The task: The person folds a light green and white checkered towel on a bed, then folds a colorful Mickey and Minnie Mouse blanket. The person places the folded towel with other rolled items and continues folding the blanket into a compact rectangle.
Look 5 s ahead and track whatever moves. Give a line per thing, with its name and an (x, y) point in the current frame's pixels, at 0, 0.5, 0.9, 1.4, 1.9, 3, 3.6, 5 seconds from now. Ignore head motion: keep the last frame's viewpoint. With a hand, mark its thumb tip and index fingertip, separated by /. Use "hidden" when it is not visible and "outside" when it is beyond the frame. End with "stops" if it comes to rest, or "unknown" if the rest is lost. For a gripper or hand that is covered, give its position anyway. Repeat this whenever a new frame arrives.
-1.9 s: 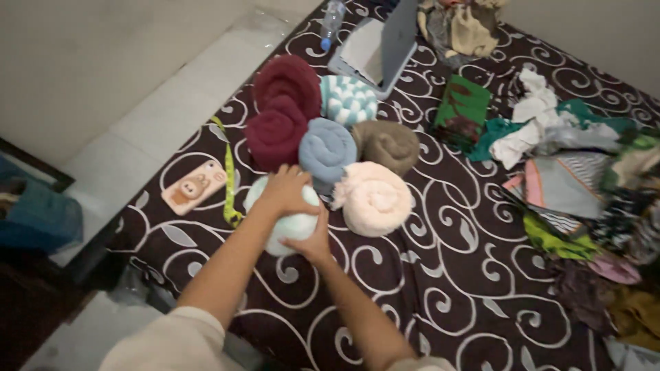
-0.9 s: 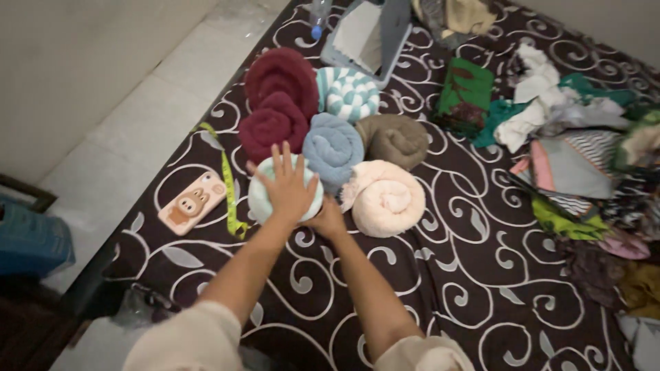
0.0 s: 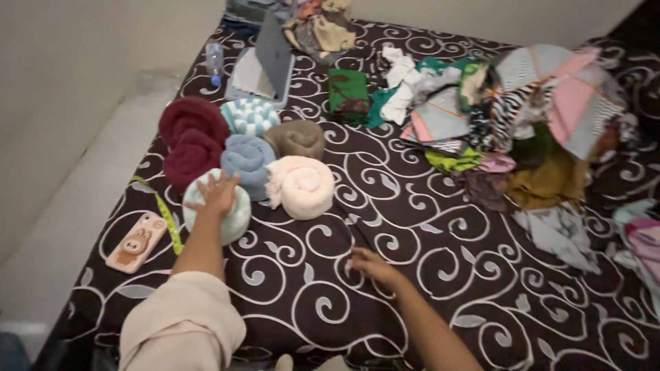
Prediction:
rolled light green and white checkered towel: (217, 207) (219, 194) (219, 194) hidden hidden hidden hidden hidden
colorful Mickey and Minnie blanket: (646, 247) (646, 247) (646, 247) (646, 247) (646, 247) (646, 247) outside outside
left hand: (239, 176)/(224, 168) (341, 253)/(324, 236) (441, 283)/(430, 258) (536, 317)/(525, 294) (584, 321)/(565, 298) outside/(659, 292) outside (543, 264)/(545, 254)
right hand: (351, 264)/(353, 252) (414, 295)/(412, 283) (470, 320)/(465, 310) (567, 359)/(559, 351) (638, 370)/(626, 359) outside outside outside

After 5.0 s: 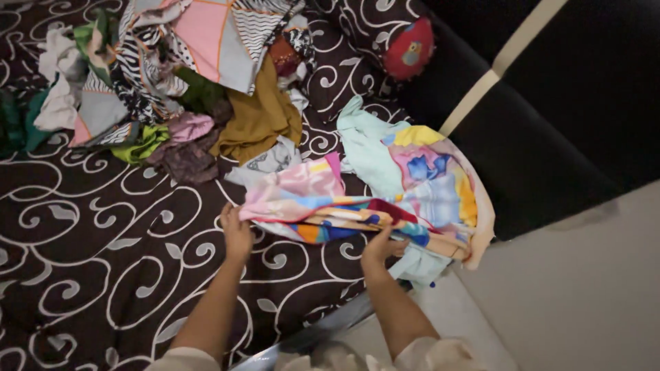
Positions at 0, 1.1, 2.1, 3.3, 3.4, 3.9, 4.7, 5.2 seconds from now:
colorful Mickey and Minnie blanket: (366, 206) (166, 292) (217, 244) (257, 221) (256, 226) (248, 242) (252, 234) (266, 255)
left hand: (244, 218)/(244, 207) (55, 313)/(12, 319) (264, 161)/(263, 158) (346, 190)/(349, 193) (354, 206)/(352, 208) (337, 294)/(335, 291) (312, 304)/(315, 296) (346, 251)/(346, 251)
right hand: (388, 221)/(411, 236) (189, 315)/(200, 314) (358, 246)/(354, 247) (421, 242)/(407, 242) (418, 251)/(403, 251) (405, 234)/(394, 235) (385, 240)/(393, 237) (443, 257)/(468, 255)

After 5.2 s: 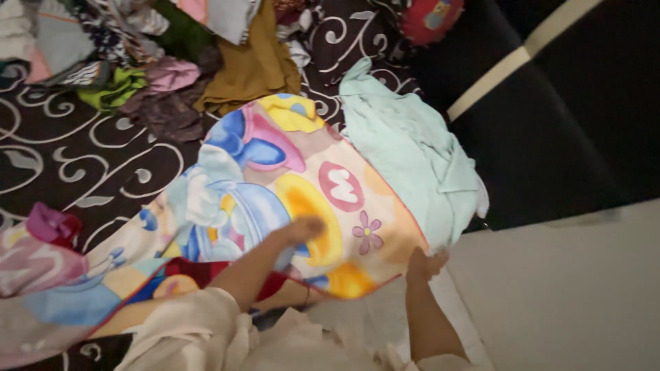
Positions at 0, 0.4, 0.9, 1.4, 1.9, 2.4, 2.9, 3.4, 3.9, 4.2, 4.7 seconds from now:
colorful Mickey and Minnie blanket: (237, 222) (244, 220) (251, 214) (257, 218) (259, 204) (238, 212) (224, 215) (238, 237) (222, 234) (217, 233) (206, 228)
left hand: (322, 226)/(322, 226) (202, 195)/(190, 180) (222, 167)/(217, 156) (234, 165)/(229, 176) (230, 131)/(223, 110) (168, 203)/(151, 189) (179, 270)/(168, 246) (142, 318)/(137, 311) (114, 309)/(114, 304) (89, 271)/(97, 266) (90, 244)/(89, 227)
right hand: (420, 244)/(445, 245) (351, 192)/(355, 179) (310, 149)/(311, 147) (296, 122)/(301, 129) (314, 114)/(335, 101) (300, 144)/(304, 141) (202, 271)/(210, 255) (225, 356)/(224, 336) (204, 330)/(204, 309) (157, 298)/(160, 284) (85, 284)/(91, 268)

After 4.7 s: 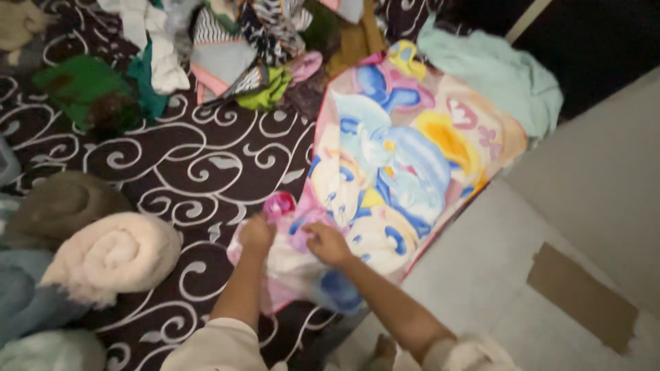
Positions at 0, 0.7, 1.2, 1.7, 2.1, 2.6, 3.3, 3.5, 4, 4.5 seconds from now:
colorful Mickey and Minnie blanket: (376, 175) (366, 185) (390, 173) (369, 186) (355, 185) (365, 193) (357, 193) (360, 205) (360, 211) (368, 224)
left hand: (272, 223)/(262, 210) (244, 243)/(243, 239) (306, 273)/(303, 262) (190, 258)/(171, 260) (198, 286)/(172, 284) (224, 285)/(238, 279) (267, 307)/(279, 293) (256, 310)/(273, 289) outside (212, 340)/(197, 338)
right hand: (309, 243)/(305, 231) (297, 221)/(297, 209) (323, 214)/(329, 206) (242, 181)/(239, 177) (267, 252)/(269, 250) (300, 325)/(297, 307) (336, 318)/(332, 313) (344, 326)/(342, 319) (342, 338)/(340, 334) (296, 343)/(283, 329)

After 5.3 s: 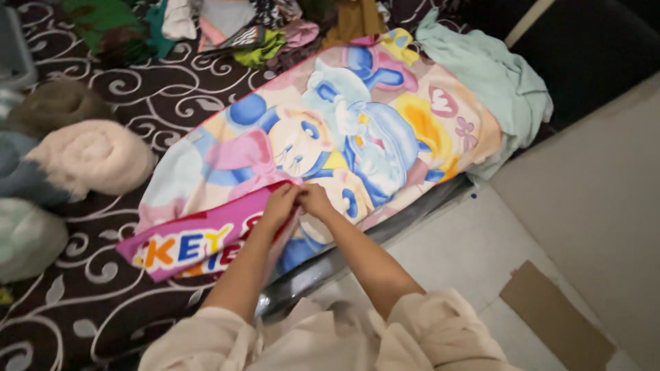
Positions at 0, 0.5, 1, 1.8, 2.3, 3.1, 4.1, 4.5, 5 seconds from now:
colorful Mickey and Minnie blanket: (325, 155) (339, 148) (337, 156) (333, 159) (313, 154) (314, 151) (313, 162) (322, 146) (323, 152)
left hand: (301, 189)/(302, 192) (286, 237)/(274, 238) (302, 274)/(299, 284) (149, 263)/(170, 256) (143, 181)/(152, 175) (119, 157)/(114, 163) (279, 179)/(285, 193) (293, 173)/(291, 179) (323, 164)/(312, 164)
right hand: (297, 198)/(296, 199) (327, 128)/(321, 131) (333, 170)/(333, 170) (262, 165)/(256, 158) (169, 191)/(174, 173) (243, 184)/(241, 170) (332, 180)/(329, 166) (339, 180)/(337, 170) (361, 182)/(361, 188)

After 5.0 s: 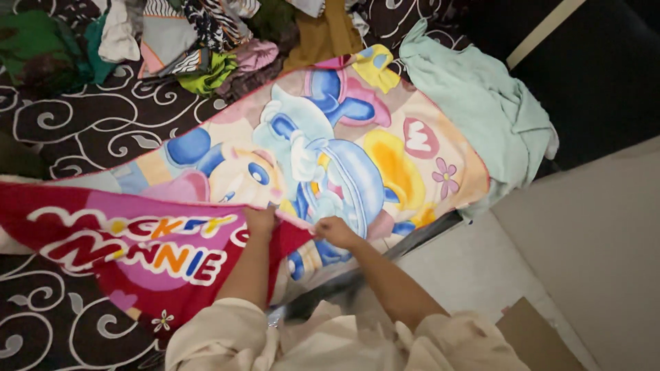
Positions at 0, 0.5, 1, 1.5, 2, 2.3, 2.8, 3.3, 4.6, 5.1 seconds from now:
colorful Mickey and Minnie blanket: (273, 191) (289, 187) (305, 186) (310, 181) (314, 182) (316, 177) (319, 179) (325, 187) (327, 173) (315, 177)
left hand: (274, 204)/(264, 202) (333, 198)/(320, 199) (378, 196)/(364, 195) (390, 187)/(381, 181) (375, 213)/(381, 218) (385, 230)/(392, 242) (390, 225)/(381, 227) (379, 231)/(381, 227) (231, 282)/(228, 279) (194, 239)/(200, 238)
right hand: (313, 228)/(314, 232) (370, 235)/(369, 237) (405, 218)/(407, 217) (442, 228)/(434, 225) (394, 229)/(403, 237) (411, 203)/(410, 212) (448, 198)/(447, 203) (455, 196)/(451, 201) (263, 291)/(269, 287) (244, 292)/(248, 276)

